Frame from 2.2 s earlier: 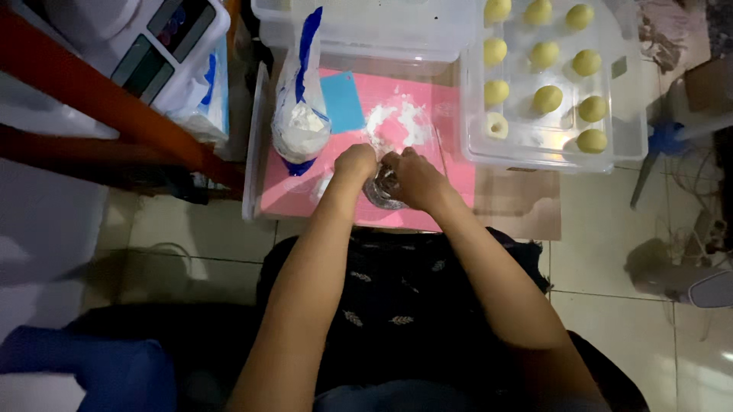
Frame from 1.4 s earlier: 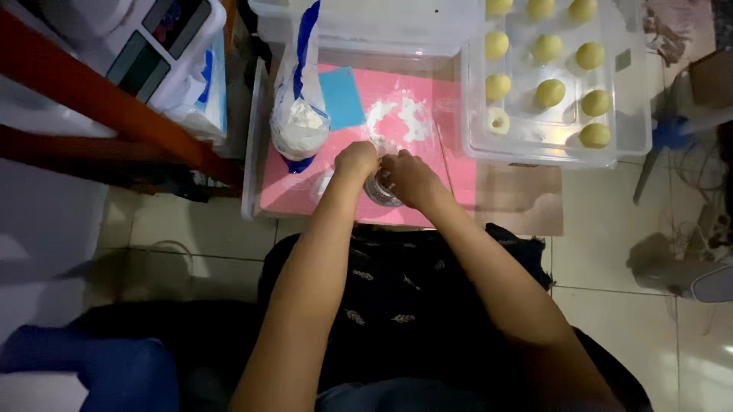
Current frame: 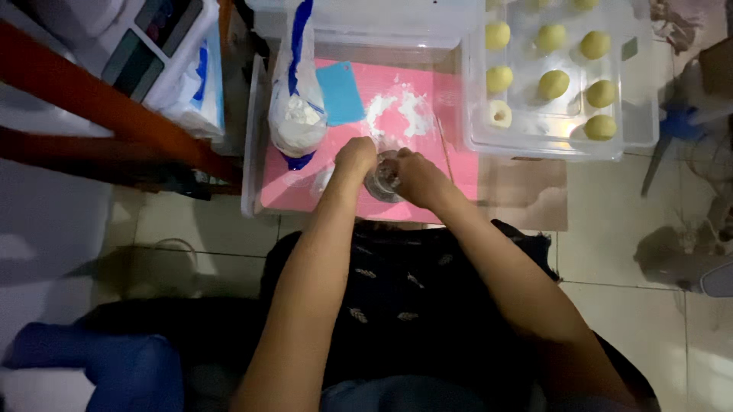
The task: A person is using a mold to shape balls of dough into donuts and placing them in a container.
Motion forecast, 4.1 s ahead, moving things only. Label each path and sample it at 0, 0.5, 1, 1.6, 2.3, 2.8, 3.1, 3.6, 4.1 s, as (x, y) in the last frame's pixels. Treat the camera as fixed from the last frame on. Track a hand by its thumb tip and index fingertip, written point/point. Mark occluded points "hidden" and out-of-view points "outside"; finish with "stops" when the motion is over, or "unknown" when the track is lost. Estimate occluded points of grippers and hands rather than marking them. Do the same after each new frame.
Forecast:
small metal mold press: (389, 172) (387, 173) (386, 172) (424, 154) (433, 173) (439, 186) stops
thin wooden skewer: (447, 157) (447, 157) (447, 157) (447, 157) (447, 157) (441, 134) (440, 133) (437, 131) hidden
right hand: (396, 182)/(395, 169) (388, 184)/(380, 178) (397, 176)/(395, 174) (414, 186)/(414, 161) (407, 176)/(399, 170) (441, 171)/(443, 149) (447, 160)/(451, 137) (432, 156)/(428, 146) (443, 160)/(446, 159)

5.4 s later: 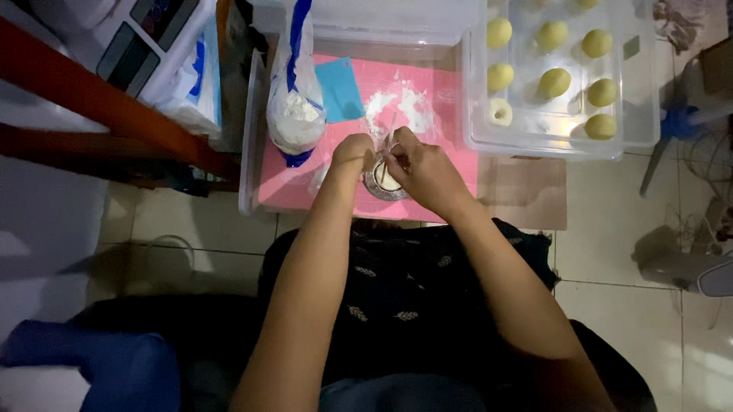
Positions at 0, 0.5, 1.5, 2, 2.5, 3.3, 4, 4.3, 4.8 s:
round metal mold base: (386, 180) (391, 175) (390, 174) (389, 175) (392, 154) (403, 172) (395, 169) stops
thin wooden skewer: (388, 144) (412, 133) (460, 169) stops
pale yellow dough piece: (388, 176) (388, 176) (390, 174) (387, 174) (390, 151) (429, 95) (424, 75) (408, 73) (389, 75)
left hand: (371, 169)/(368, 166) (369, 164)/(369, 159) (366, 175)/(364, 165) (363, 170)/(358, 168) (392, 147)/(374, 125) (388, 155)/(384, 150) (422, 98)/(408, 88) (421, 85)/(394, 80) (403, 80)/(382, 85)
right hand: (390, 162)/(396, 155) (402, 140)/(411, 132) (405, 186)/(389, 173) (402, 196)/(393, 181) (393, 170)/(388, 166) (425, 95)/(419, 95) (451, 71)/(421, 81) (432, 78)/(405, 78) (414, 68)/(393, 85)

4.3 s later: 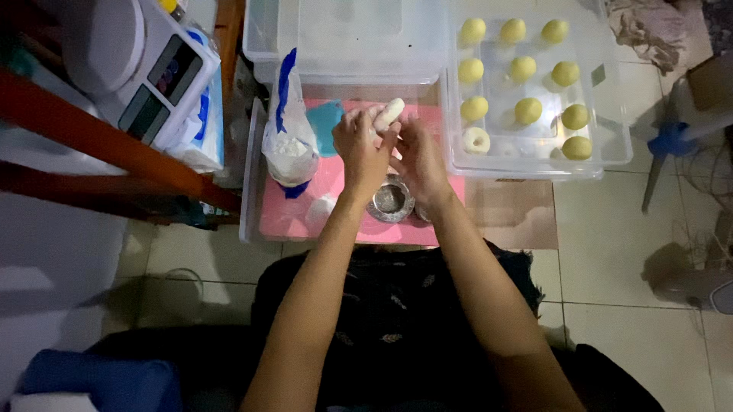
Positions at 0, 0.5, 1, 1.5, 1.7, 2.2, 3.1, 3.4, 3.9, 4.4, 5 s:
pale yellow dough piece: (389, 113) (371, 116) (373, 109) (384, 115) (384, 121) (380, 114) (378, 116) (372, 123) (429, 106) (526, 139) (516, 141)
left hand: (401, 123)/(376, 120) (386, 119)/(368, 124) (333, 84)/(354, 86) (353, 84)/(360, 97) (356, 86)/(366, 98) (351, 80)/(368, 94) (364, 86)/(372, 109) (350, 81)/(389, 119) (340, 87)/(375, 117) (379, 96)/(395, 129) (388, 99)/(398, 133)
right hand: (411, 116)/(388, 117) (391, 109)/(375, 124) (398, 69)/(389, 104) (416, 87)/(385, 128) (409, 94)/(387, 131) (406, 86)/(378, 127) (407, 88)/(375, 124) (402, 99)/(390, 100) (432, 101)/(435, 92) (522, 133)/(531, 120) (533, 136)/(538, 126)

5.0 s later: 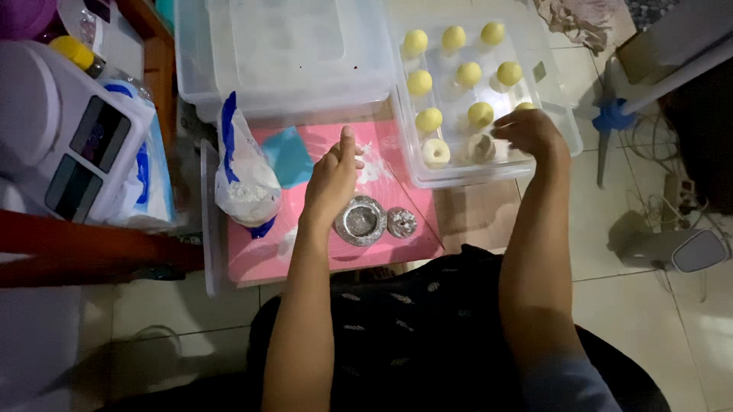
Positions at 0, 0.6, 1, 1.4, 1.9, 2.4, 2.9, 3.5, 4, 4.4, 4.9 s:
pale yellow dough piece: hidden hidden (381, 132) (366, 167) (365, 178) hidden hidden hidden (365, 160) (359, 154) (360, 156)
left hand: (349, 129)/(365, 157) (338, 132)/(351, 159) (318, 126)/(325, 154) (331, 129)/(332, 155) (333, 131)/(333, 157) (329, 133)/(324, 156) (330, 133)/(327, 158) (335, 134)/(331, 158) stops
right hand: (495, 136)/(497, 126) (527, 143)/(529, 130) (366, 142)/(372, 129) (377, 168)/(382, 159) (363, 171)/(382, 160) (337, 184)/(345, 175) (344, 182)/(342, 172) (372, 170)/(361, 160) (374, 162)/(366, 151) (356, 164)/(354, 149) (358, 175)/(351, 164)

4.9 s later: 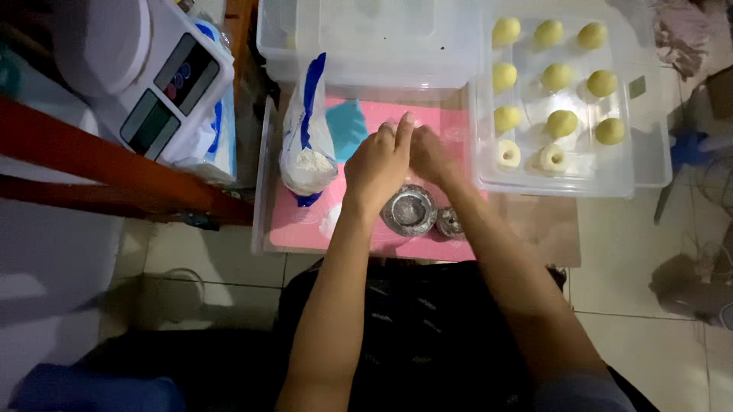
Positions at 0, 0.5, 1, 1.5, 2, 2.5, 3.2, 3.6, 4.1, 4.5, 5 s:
small metal mold press: (449, 222) (449, 222) (449, 222) (449, 222) (447, 220) (446, 219) (448, 205) (444, 207) (438, 190) (410, 209) (407, 209)
pale yellow dough piece: (417, 144) (417, 145) (417, 147) (413, 184) (404, 206) stops
left hand: (414, 115)/(398, 140) (414, 115)/(398, 138) (406, 115)/(392, 139) (414, 116)/(400, 141) (417, 125)/(401, 151) (413, 198)/(396, 191) (411, 207)/(404, 190) (414, 207)/(409, 191) (393, 190)/(387, 179) (386, 191)/(381, 186) (382, 198)/(382, 191)
right hand: (407, 163)/(401, 150) (411, 154)/(409, 151) (417, 144)/(417, 138) (413, 179)/(411, 160) (403, 218)/(401, 197) (439, 215)/(440, 197) (450, 200)/(459, 185) (425, 211)/(434, 190) (436, 206)/(442, 180) (414, 215)/(404, 191) (416, 218)/(403, 195)

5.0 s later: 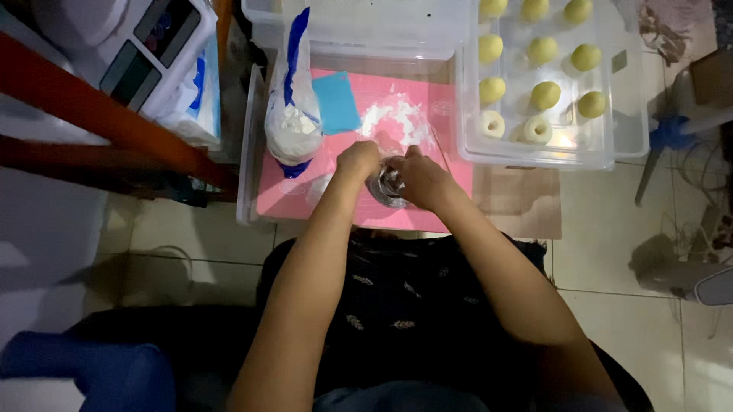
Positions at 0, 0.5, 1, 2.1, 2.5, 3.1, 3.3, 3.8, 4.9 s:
small metal mold press: (394, 179) (390, 178) (390, 175) (392, 176) (390, 177) (391, 178) (393, 177) (437, 197) hidden
left hand: (371, 173)/(370, 166) (372, 171)/(371, 165) (369, 173)/(369, 163) (370, 171)/(373, 152) (370, 175)/(373, 151) (366, 177)/(367, 156) (364, 177)/(366, 158) stops
right hand: (403, 191)/(391, 169) (401, 187)/(396, 171) (395, 189)/(387, 175) (399, 191)/(395, 178) (399, 191)/(390, 182) (390, 186)/(380, 173) (396, 190)/(384, 178) (435, 205)/(443, 178) (404, 192)/(390, 183)

